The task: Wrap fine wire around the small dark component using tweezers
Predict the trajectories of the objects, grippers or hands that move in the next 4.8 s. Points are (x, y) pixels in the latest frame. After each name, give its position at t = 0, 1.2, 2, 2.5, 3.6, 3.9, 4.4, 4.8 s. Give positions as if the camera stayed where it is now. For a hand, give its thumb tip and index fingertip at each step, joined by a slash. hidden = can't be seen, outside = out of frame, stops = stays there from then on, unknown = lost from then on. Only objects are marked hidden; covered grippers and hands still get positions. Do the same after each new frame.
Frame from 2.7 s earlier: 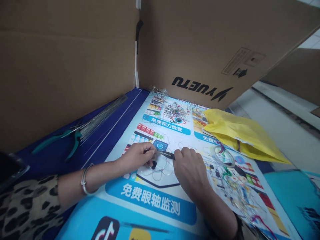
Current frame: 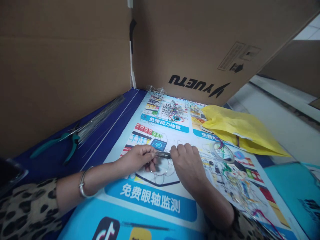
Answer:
dark needle-nose pliers: (166, 155) (166, 155) (168, 157) (168, 157) (167, 157) (167, 159) (182, 155) (170, 160)
left hand: (159, 153)/(157, 161) (158, 155)/(155, 162) (159, 154)/(156, 162) (159, 156)/(157, 163) (159, 159)/(157, 165) (160, 158)/(156, 165) (160, 158)/(157, 166) (160, 163)/(155, 170)
right hand: (176, 154)/(173, 150) (176, 155)/(173, 154) (177, 155)/(174, 153) (177, 155)/(174, 156) (177, 157)/(173, 156) (177, 157)/(174, 156) (187, 154)/(183, 152) (175, 156)/(174, 157)

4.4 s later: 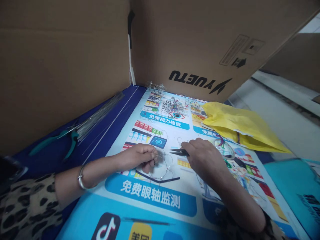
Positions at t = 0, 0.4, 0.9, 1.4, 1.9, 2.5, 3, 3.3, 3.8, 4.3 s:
dark needle-nose pliers: (182, 152) (170, 157) (166, 157) (166, 157) (165, 158) (165, 157) (165, 157) (164, 157) (178, 152) (177, 157)
right hand: (187, 151)/(183, 149) (175, 153)/(174, 154) (170, 152)/(170, 154) (171, 153)/(169, 155) (171, 154)/(170, 157) (171, 155)/(170, 157) (171, 155)/(170, 157) (171, 154)/(170, 157) (180, 150)/(179, 151) (182, 154)/(181, 156)

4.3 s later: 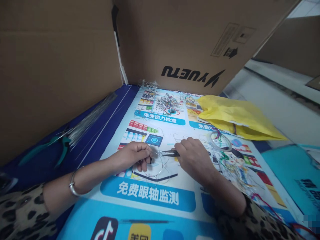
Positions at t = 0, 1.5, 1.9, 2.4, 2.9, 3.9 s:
bent silver wire piece: (155, 161) (156, 163) (157, 162) (160, 157) stops
left hand: (155, 151)/(152, 158) (153, 153)/(153, 156) (156, 158)/(159, 155) (159, 152)/(156, 154) (156, 142)/(153, 147) (156, 146)/(156, 149)
right hand: (179, 150)/(178, 152) (181, 153)/(179, 154) (180, 153)/(179, 154) (180, 152)/(178, 153) (166, 160)/(169, 163) (169, 155)/(171, 161)

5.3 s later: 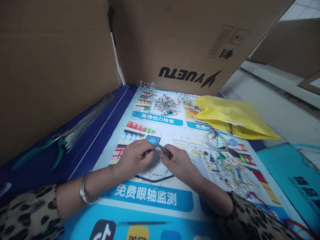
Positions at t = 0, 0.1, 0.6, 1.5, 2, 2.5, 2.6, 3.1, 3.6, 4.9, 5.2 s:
left hand: (151, 151)/(153, 154) (151, 151)/(152, 156) (152, 152)/(151, 158) (153, 148)/(156, 150) (153, 147)/(154, 148) (154, 148)/(155, 147) (155, 149)/(155, 149) (153, 146)/(152, 149) (151, 144)/(151, 147) stops
right hand: (163, 155)/(167, 158) (163, 155)/(167, 159) (163, 155)/(167, 160) (162, 155)/(165, 158) (162, 156)/(163, 158) (162, 155)/(162, 158) (161, 155)/(163, 158) (159, 153)/(163, 157) (163, 157)/(174, 154) (160, 157)/(170, 155) (159, 158)/(170, 156)

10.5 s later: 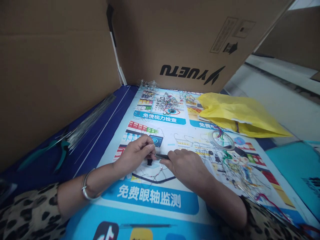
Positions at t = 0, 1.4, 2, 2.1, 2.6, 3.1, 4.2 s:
left hand: (155, 145)/(152, 148) (154, 146)/(154, 150) (152, 142)/(152, 146) (152, 142)/(152, 147) (153, 144)/(153, 149) (152, 143)/(155, 146) (146, 146)/(148, 143)

